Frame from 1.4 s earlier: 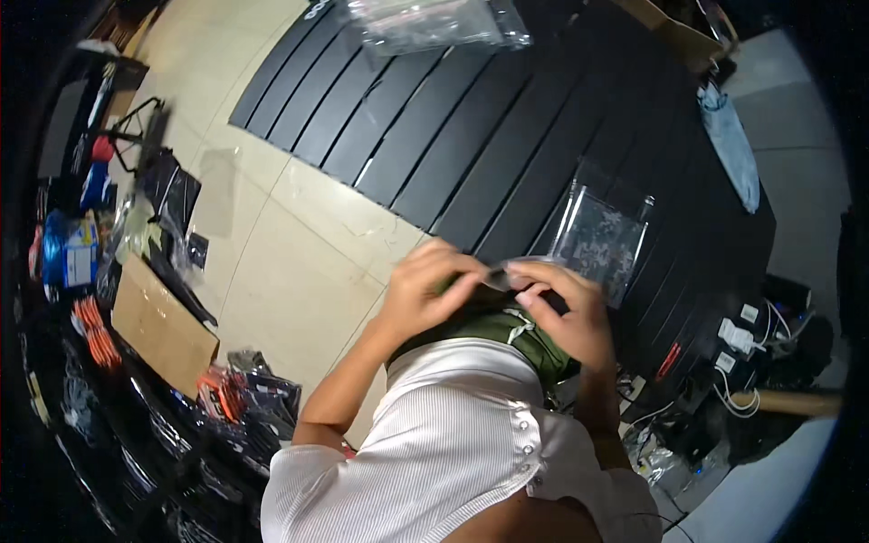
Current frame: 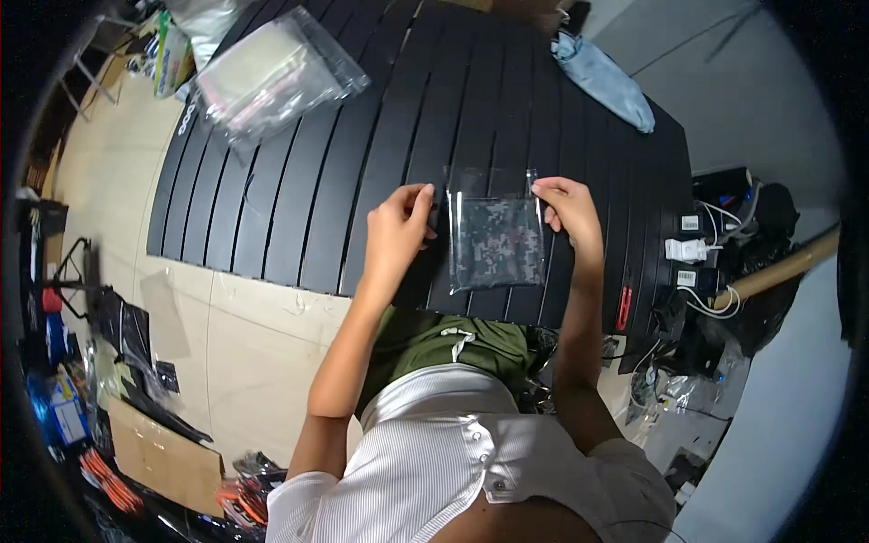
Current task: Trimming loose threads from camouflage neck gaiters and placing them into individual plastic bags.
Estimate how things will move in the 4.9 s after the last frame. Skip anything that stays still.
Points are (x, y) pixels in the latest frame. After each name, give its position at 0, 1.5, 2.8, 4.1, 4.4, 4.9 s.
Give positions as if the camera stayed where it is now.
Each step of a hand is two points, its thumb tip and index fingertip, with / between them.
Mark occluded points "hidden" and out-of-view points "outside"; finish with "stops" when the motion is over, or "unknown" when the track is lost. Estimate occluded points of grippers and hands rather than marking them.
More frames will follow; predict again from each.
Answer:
dark camouflage gaiter in clear plastic bag: (496, 238) (497, 234) (497, 239) (497, 243) (495, 240) (520, 224)
left hand: (429, 191)/(426, 194) (459, 164)/(457, 166) (451, 189)/(454, 184) (445, 211)/(455, 207) (428, 206)/(434, 195) (486, 203)/(488, 185)
right hand: (537, 186)/(535, 187) (549, 186)/(541, 185) (550, 204)/(545, 198) (552, 227)/(542, 217) (560, 229)/(555, 211) (568, 235)/(575, 222)

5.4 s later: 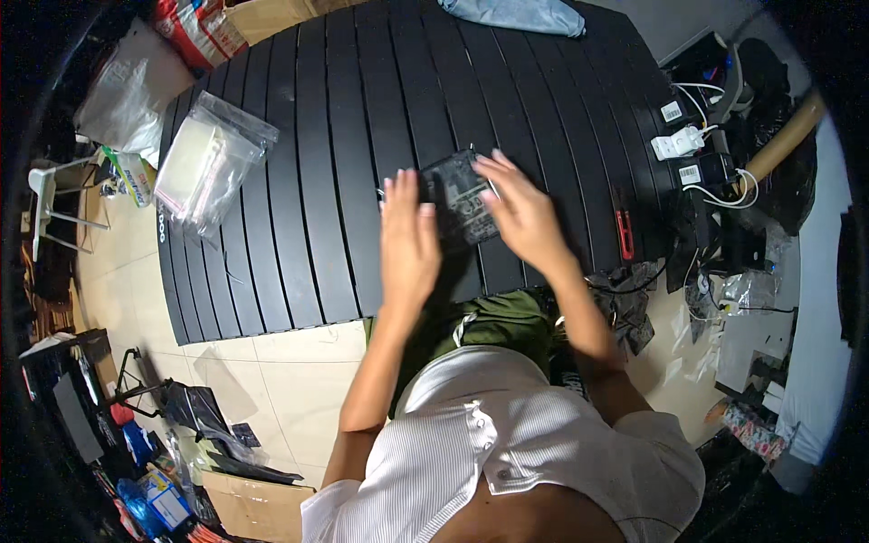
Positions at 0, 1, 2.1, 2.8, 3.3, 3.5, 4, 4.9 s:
dark camouflage gaiter in clear plastic bag: (455, 200) (444, 197) (516, 244) hidden hidden hidden hidden hidden
light blue camouflage neck gaiter: hidden hidden hidden hidden hidden hidden (517, 5) outside
left hand: (421, 207)/(406, 176) (447, 210)/(428, 177) (495, 243)/(475, 208) (570, 336)/(573, 322) (460, 243)/(472, 231) (371, 221)/(379, 211) (386, 238)/(395, 226) (413, 223)/(412, 207)
right hand: (492, 193)/(484, 166) (454, 210)/(444, 173) (576, 238)/(579, 227) (626, 337)/(629, 336) (527, 301)/(527, 294) (483, 105)/(482, 106) (469, 15)/(486, 19) unknown

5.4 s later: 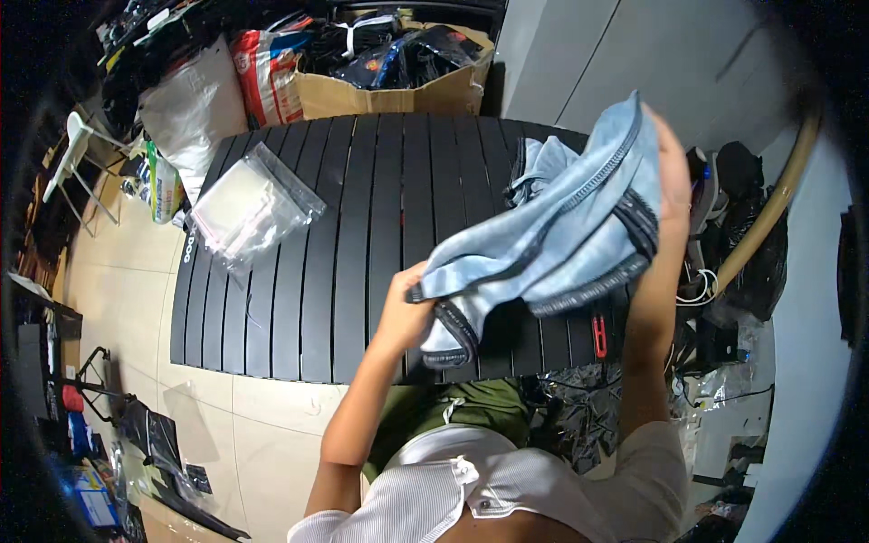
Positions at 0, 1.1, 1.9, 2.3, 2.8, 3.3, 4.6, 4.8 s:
light blue camouflage neck gaiter: (557, 238) (429, 286) (454, 259) (443, 308) (439, 313) (404, 300) (475, 300) (474, 301)
left hand: (446, 283)/(447, 256) (265, 265)/(269, 270) (352, 238)/(347, 218) (343, 370)/(332, 357) (320, 289)/(308, 295) (313, 366)/(311, 375) (311, 330)/(325, 325) (338, 328)/(339, 340)
right hand: (643, 106)/(625, 106) (585, 255)/(567, 251) (568, 277)/(571, 248) (567, 235)/(572, 222) (485, 259)/(515, 238) (421, 226)/(421, 200) (594, 309)/(589, 297) (576, 327)/(571, 300)

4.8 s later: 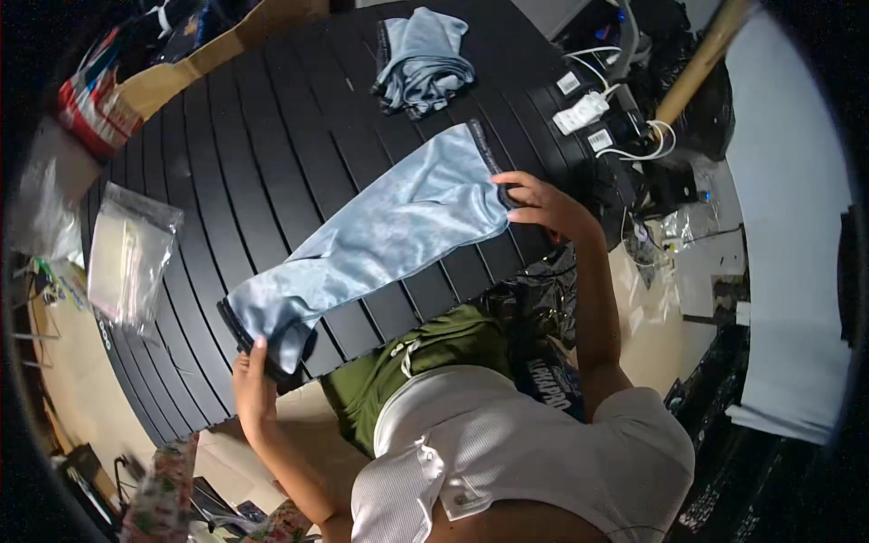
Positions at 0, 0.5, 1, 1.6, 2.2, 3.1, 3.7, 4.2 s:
light blue camouflage neck gaiter: (380, 238) (410, 246) (385, 252) (350, 287) (340, 287) (330, 285) stops
red thread snips: (554, 236) (554, 236) (554, 236) (531, 180) (341, 332) (338, 318) (340, 330) (336, 330)
left hand: (255, 335)/(264, 345) (185, 374)/(200, 355) (234, 342)/(235, 331) (246, 351)/(257, 337) (274, 348)/(272, 325) (275, 348)/(269, 327) (283, 351)/(273, 334) (280, 352)/(271, 339)
right hand: (516, 222)/(499, 191) (563, 166)/(550, 157) (535, 204)/(550, 195) (531, 155)/(539, 153) (318, 358)/(325, 335) (317, 340)/(334, 325) (320, 350)/(335, 336) (318, 350)/(332, 338)

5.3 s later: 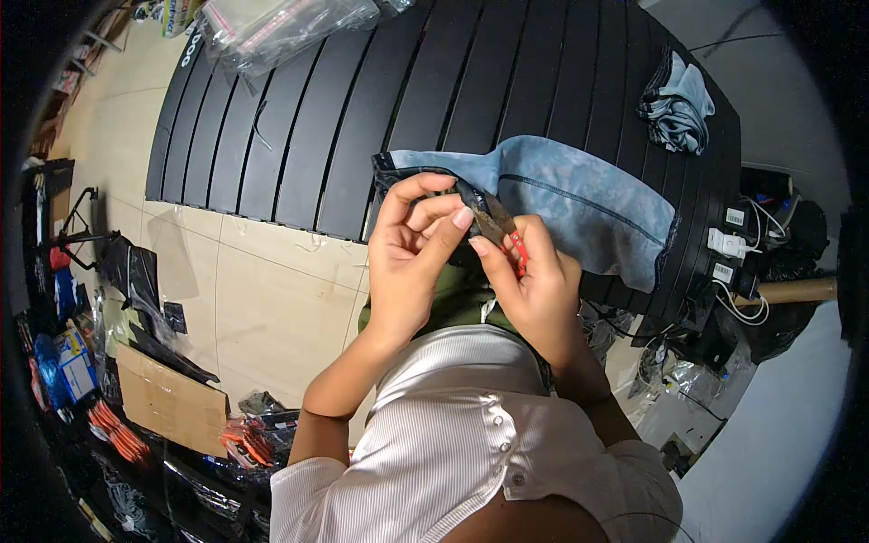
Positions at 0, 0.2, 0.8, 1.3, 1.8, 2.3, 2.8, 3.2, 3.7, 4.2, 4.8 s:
light blue camouflage neck gaiter: (561, 197) (560, 195) (560, 197) (562, 197) (560, 196) (544, 197) (554, 204) (550, 206) (505, 193) (514, 186) (770, 120)
red thread snips: (511, 238) (527, 238) (524, 247) (511, 232) (512, 233) (589, 215) (672, 244) (706, 259) (676, 242) (687, 237) (711, 223)
left hand: (460, 218)/(446, 182) (455, 216)/(448, 185) (458, 218)/(451, 178) (465, 224)/(449, 177) (465, 230)/(453, 193) (458, 221)/(454, 194) (385, 171)/(385, 144) (277, 162)/(274, 128) (611, 205)/(618, 188) (611, 253)/(607, 257) unknown
right hand: (481, 242)/(503, 239) (500, 238)/(517, 237) (493, 250)/(513, 247) (484, 240)/(503, 235) (487, 237)/(500, 238) (573, 219)/(571, 231) (669, 243)/(674, 258) (685, 240)/(694, 264) (639, 244)/(663, 249) (659, 228)/(667, 239) (565, 190)/(597, 165)

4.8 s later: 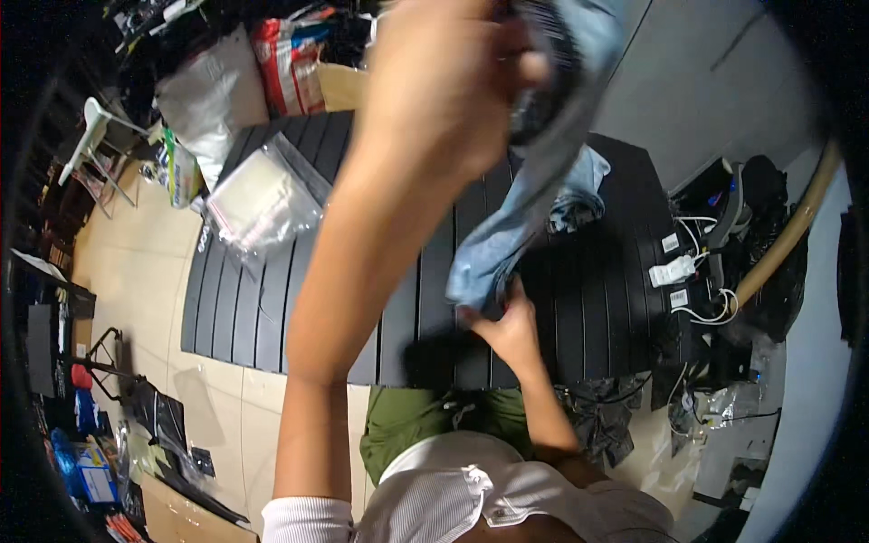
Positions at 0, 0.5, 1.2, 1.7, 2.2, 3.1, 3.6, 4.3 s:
light blue camouflage neck gaiter: (543, 170) (491, 291) (472, 300) stops
red thread snips: (614, 267) (635, 250) (490, 358) (464, 367) (460, 359) (469, 359) (457, 357) (456, 355)
left hand: outside (364, 322)/(374, 328) (413, 348)/(420, 355) (432, 366)/(430, 337) (436, 372)/(433, 336) (427, 359)/(424, 330) (431, 361)/(428, 332) (434, 367)/(432, 337)
right hand: (473, 305)/(494, 277) (616, 258)/(621, 253) (465, 369)/(480, 350) (443, 378)/(459, 361) (450, 369)/(464, 364) stops

